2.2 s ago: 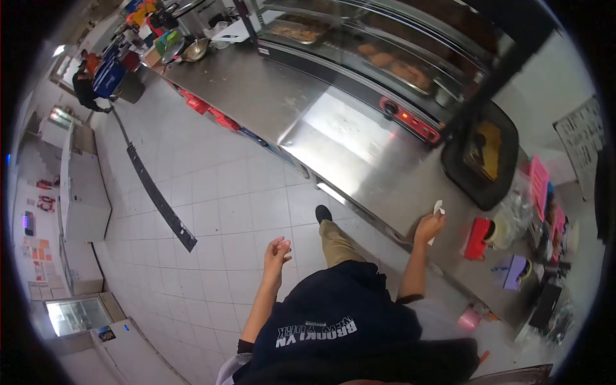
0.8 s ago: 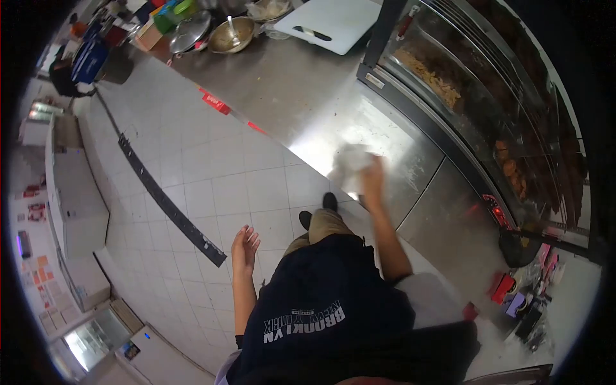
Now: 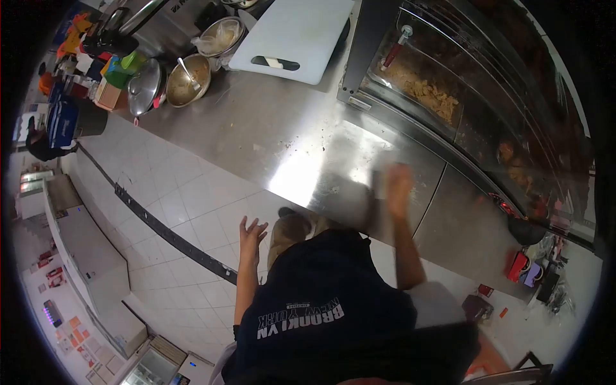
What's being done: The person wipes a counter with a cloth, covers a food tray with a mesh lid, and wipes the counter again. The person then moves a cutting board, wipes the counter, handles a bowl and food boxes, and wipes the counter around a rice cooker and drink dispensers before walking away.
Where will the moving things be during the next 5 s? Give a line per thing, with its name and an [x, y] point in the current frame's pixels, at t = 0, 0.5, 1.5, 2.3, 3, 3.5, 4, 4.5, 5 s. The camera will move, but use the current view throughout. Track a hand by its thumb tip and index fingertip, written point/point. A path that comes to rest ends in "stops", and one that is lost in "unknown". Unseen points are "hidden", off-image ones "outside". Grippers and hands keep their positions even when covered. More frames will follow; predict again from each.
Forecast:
white wiping cloth: [387, 178] [363, 133] [200, 163] [216, 125] [235, 82] [258, 92] [265, 103] [272, 114] outside
left hand: [257, 223]/[247, 218] [240, 215]/[242, 212] [198, 246]/[201, 247] [198, 242]/[201, 238] [211, 260]/[211, 259] [207, 246]/[207, 241] [195, 242]/[196, 239] [207, 227]/[206, 223] [205, 213]/[210, 213]
right hand: [387, 170]/[387, 168] [354, 121]/[355, 116] [218, 165]/[211, 148] [222, 131]/[222, 116] [238, 94]/[234, 76] [254, 104]/[256, 90] [331, 45]/[341, 34] [285, 124]/[276, 104] [358, 2]/outside

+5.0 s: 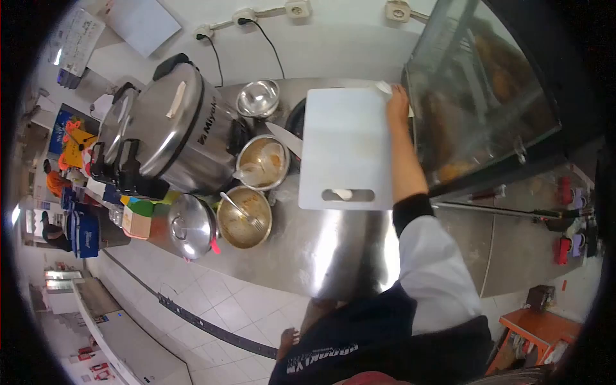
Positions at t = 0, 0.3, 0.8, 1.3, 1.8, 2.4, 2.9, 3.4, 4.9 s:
white wiping cloth: [386, 89] [396, 101] [410, 125] [407, 163] [400, 212] [433, 235] [340, 237] [333, 219] [284, 272]
left hand: [294, 330]/[297, 328] [306, 347]/[301, 347] [304, 337]/[303, 337] [300, 335]/[303, 335] [299, 332]/[300, 331] [297, 331]/[295, 329] [284, 323]/[284, 320] [290, 335]/[290, 334] [291, 338]/[292, 338]
right hand: [397, 97]/[394, 87] [390, 110]/[394, 106] [390, 128]/[391, 125] [385, 166]/[385, 158] [378, 204]/[377, 193] [441, 250]/[439, 233] [354, 242]/[349, 226] [340, 234]/[333, 222] [297, 264]/[283, 258]

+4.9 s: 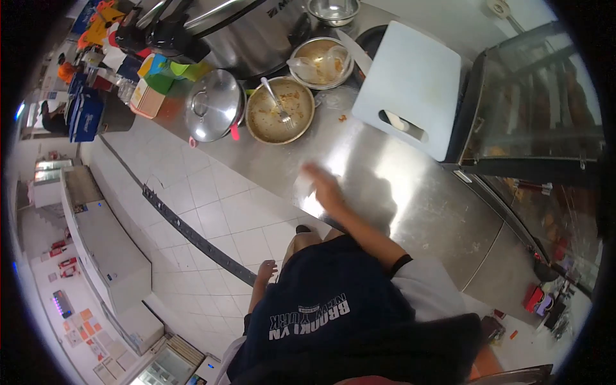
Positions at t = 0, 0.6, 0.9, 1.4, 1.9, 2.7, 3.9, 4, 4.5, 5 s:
white wiping cloth: [305, 181] [309, 169] [374, 168] [383, 209] [269, 218] [239, 167] [226, 175] [225, 175] [276, 107] [271, 94]
dirty metal bowl with fork: [279, 110] [279, 110] [279, 110] [279, 110] [284, 149] [211, 218] [207, 224] stops
left hand: [273, 259]/[274, 261] [267, 252]/[269, 251] [250, 203]/[256, 202] [266, 134]/[269, 133] [256, 177]/[261, 166] [205, 247]/[206, 239] [207, 253]/[211, 247] stops
right hand: [321, 178]/[310, 164] [328, 173]/[318, 157] [371, 182]/[374, 165] [384, 226]/[390, 209] [292, 224]/[284, 207] [261, 167]/[247, 152] [257, 151]/[244, 142] [245, 177]/[230, 173] [281, 124]/[274, 108] [279, 107]/[271, 91]

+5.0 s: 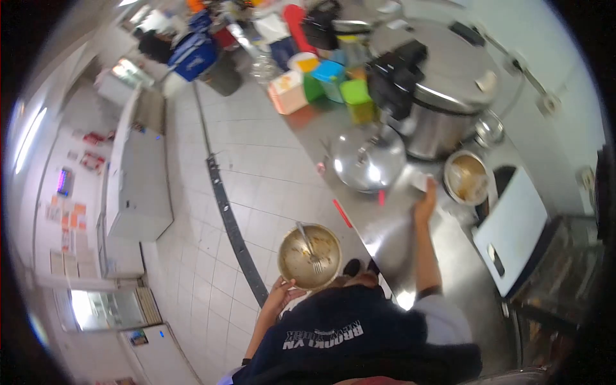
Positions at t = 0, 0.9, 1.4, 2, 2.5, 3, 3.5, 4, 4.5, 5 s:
white wiping cloth: [422, 181] [415, 231] [355, 212] [452, 300] [432, 231] [420, 168] [415, 197] [418, 236] [419, 279] [462, 344]
dirty metal bowl with fork: [309, 256] [305, 256] [302, 256] [372, 252] [374, 251] [340, 266] [357, 258] [382, 246] [419, 217] [428, 211]
left hand: [294, 280]/[293, 275] [290, 280]/[290, 273] [286, 279]/[286, 272] [344, 260]/[345, 252] [348, 258]/[350, 249] [320, 285]/[318, 277] [333, 274]/[333, 266] [356, 261]/[355, 252] [401, 237]/[403, 230] [378, 244]/[379, 242]
right hand: [421, 196]/[423, 178] [419, 242]/[421, 229] [357, 224]/[356, 213] [444, 313]/[456, 302] [431, 244]/[437, 228] [415, 169]/[420, 157] [410, 212]/[408, 198] [454, 246]/[460, 232] [417, 291]/[428, 277] [452, 348]/[464, 345]

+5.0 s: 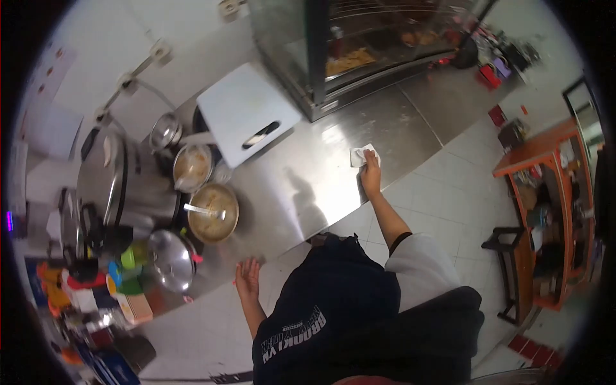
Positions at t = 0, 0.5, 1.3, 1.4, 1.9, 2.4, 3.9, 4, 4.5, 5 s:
white wiping cloth: [363, 156] [236, 262] [208, 293] [213, 283] [212, 279] [151, 275] [143, 280] [150, 293] [189, 311] [169, 320]
pink-handled scissors: [187, 297] [187, 297] [187, 297] [187, 297] [166, 303] [161, 322] [172, 363] [173, 363] [166, 318] [170, 284]
left hand: [237, 265]/[241, 261] [276, 358]/[277, 353] [242, 354]/[239, 354] [214, 343]/[210, 344] [170, 309]/[158, 307] [156, 330]/[160, 329] [167, 366]/[171, 362] [169, 366]/[172, 362] [164, 325]/[166, 322] [138, 318]/[120, 319]
right hand: [367, 167]/[364, 152] [247, 265]/[232, 256] [207, 290]/[205, 286] [212, 282]/[212, 275] [211, 280]/[202, 274] [165, 288]/[152, 279] [150, 285]/[141, 279] [159, 297]/[149, 292] [194, 308]/[185, 306] [171, 316]/[164, 313]

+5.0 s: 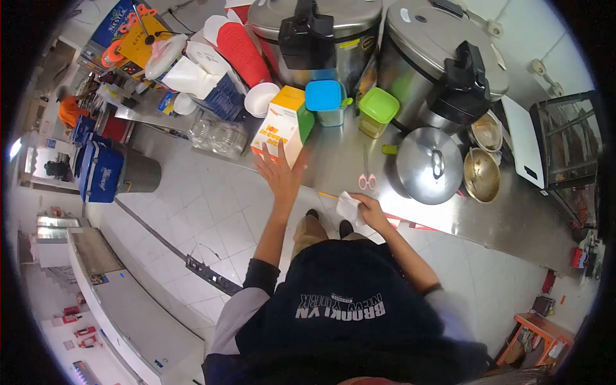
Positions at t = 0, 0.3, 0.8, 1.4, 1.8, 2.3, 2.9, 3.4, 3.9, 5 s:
white wiping cloth: [349, 208] [320, 136] [279, 172] [292, 171] [252, 162] [244, 144] [221, 136] [206, 130] [230, 132] [207, 172]
stack of orange and white food boxes: [282, 129] [281, 128] [275, 126] [279, 124] [282, 124] [258, 113] stops
clear plastic clamshell containers: [218, 136] [218, 136] [218, 136] [218, 136] [218, 136] [208, 142] [205, 167] [190, 208] [190, 214] [186, 213]
left hand: [305, 167]/[281, 143] [276, 161]/[260, 133] [250, 140]/[247, 136] [268, 142]/[278, 151] [279, 154]/[284, 153] [204, 143]/[216, 148] [192, 179]/[203, 179] [182, 225]/[194, 221] [179, 233]/[195, 224] [180, 233]/[191, 227]
right hand: [361, 207]/[351, 196] [328, 146]/[322, 130] [287, 177]/[277, 165] [295, 179]/[293, 166] [261, 169]/[258, 156] [240, 137]/[235, 133] [247, 113]/[244, 102] [212, 129]/[203, 125] [242, 136]/[233, 125] [218, 162]/[208, 162]

